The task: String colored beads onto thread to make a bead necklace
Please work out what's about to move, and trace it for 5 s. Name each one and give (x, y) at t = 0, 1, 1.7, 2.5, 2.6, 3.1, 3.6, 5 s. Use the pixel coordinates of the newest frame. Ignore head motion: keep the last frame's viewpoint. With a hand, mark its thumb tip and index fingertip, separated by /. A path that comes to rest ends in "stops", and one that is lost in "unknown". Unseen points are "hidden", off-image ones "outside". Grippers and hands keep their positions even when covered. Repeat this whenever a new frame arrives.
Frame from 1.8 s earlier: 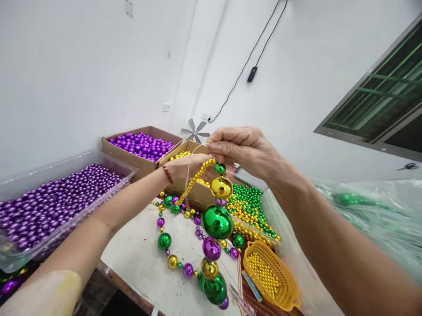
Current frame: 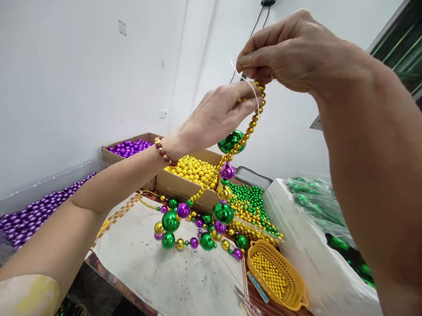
green, purple and gold bead necklace: (214, 189) (202, 254) (187, 259) (189, 261) (189, 260) stops
right hand: (239, 67)/(236, 74) (202, 194)/(205, 201) (194, 233)/(189, 234) (193, 246)/(188, 247) (193, 238)/(189, 246) (187, 229)/(184, 234) (190, 227)/(187, 232) (188, 230)/(185, 234)

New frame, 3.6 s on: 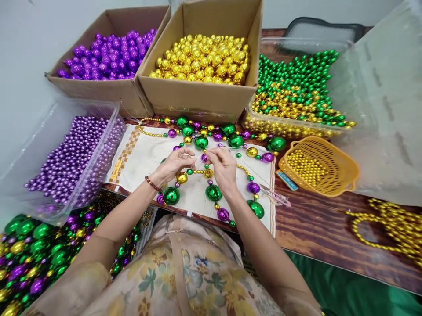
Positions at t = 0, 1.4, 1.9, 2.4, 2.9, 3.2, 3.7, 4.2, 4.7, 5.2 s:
left hand: (199, 161)/(194, 157) (194, 161)/(188, 160) (190, 154)/(190, 159) (187, 151)/(184, 153) (194, 158)/(187, 158) (194, 160)/(188, 159) (197, 167)/(191, 164) (189, 157)/(183, 158) (184, 161)/(177, 160) (182, 156)/(177, 159)
right hand: (207, 152)/(203, 156) (204, 156)/(202, 159) (191, 156)/(189, 158) (227, 154)/(229, 156) (216, 157)/(220, 158) (213, 163)/(215, 164) (208, 155)/(212, 158) (187, 144)/(185, 137) (187, 166)/(187, 171) (182, 158)/(180, 160)

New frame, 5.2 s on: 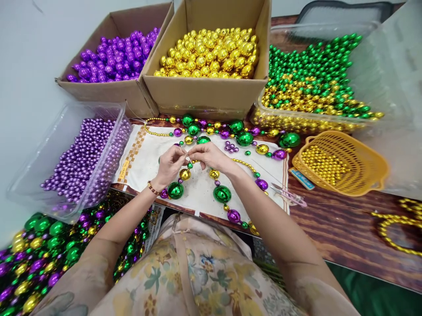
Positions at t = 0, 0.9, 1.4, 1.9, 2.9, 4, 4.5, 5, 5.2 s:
pink thread snips: (289, 196) (289, 196) (289, 196) (286, 192) (209, 162) (199, 160) (261, 190) (319, 219) (316, 217)
left hand: (188, 155)/(184, 158) (190, 150)/(183, 153) (197, 158)/(191, 158) (197, 152)/(188, 152) (192, 149)/(185, 151) (191, 149)/(186, 150) (159, 223)/(155, 219) (163, 218)/(157, 222) (174, 210)/(174, 216)
right hand: (188, 157)/(187, 159) (215, 153)/(219, 153) (196, 138)/(201, 139) (285, 190)/(283, 191) (213, 169)/(212, 165) (205, 162)/(206, 164) unknown

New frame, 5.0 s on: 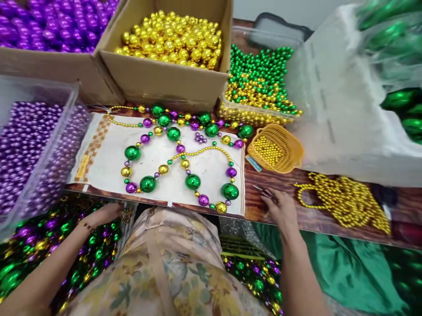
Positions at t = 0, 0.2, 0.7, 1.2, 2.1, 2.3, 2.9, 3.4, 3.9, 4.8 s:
green, purple and gold bead necklace: (187, 171) (187, 171) (187, 171) (187, 170) (185, 168) (184, 167) (168, 162) (163, 157) stops
blue lighter with yellow tip: (254, 163) (254, 163) (253, 159) (253, 164) (187, 161) (198, 145) (144, 134) (131, 131) (132, 130) (125, 135)
left hand: (135, 213)/(128, 218) (146, 203)/(146, 208) (173, 160)/(169, 154) (171, 171)/(165, 157) (170, 167)/(170, 155) (165, 167)/(167, 154) (117, 146)/(124, 142) (105, 140)/(119, 140) (106, 136)/(115, 139) (108, 136)/(117, 138)
right hand: (263, 194)/(263, 188) (261, 192)/(263, 185) (256, 168)/(254, 166) (251, 168)/(250, 162) (188, 156)/(190, 169) (188, 146)/(191, 154) (139, 140)/(141, 143) (127, 133)/(136, 142) (130, 134)/(126, 136) (117, 127)/(132, 137)

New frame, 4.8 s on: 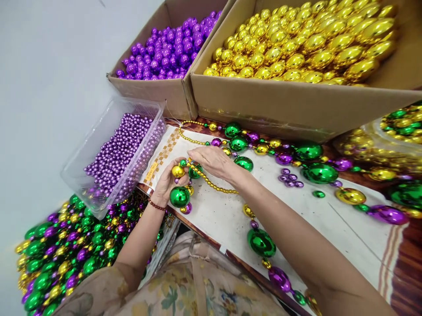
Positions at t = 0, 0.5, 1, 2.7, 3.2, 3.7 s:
green, purple and gold bead necklace: (232, 200) (232, 200) (247, 209) hidden hidden hidden
blue lighter with yellow tip: (193, 161) (194, 162) (295, 187) (391, 247) stops
left hand: (177, 159)/(184, 161) (177, 160)/(183, 162) (180, 172)/(189, 169) unknown
right hand: (187, 151)/(199, 164) (188, 153)/(196, 164) (293, 191)/(286, 185) unknown

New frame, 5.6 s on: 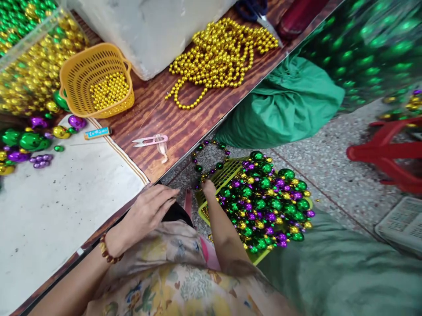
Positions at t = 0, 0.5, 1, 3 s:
green, purple and gold bead necklace: (208, 167) (212, 163) (218, 158) (218, 158)
green cloth sack: (284, 105) (284, 105) (284, 105) (339, 94)
left hand: (173, 201)/(182, 193) (199, 153)/(208, 142) (193, 152)/(204, 143) (200, 151)/(203, 145)

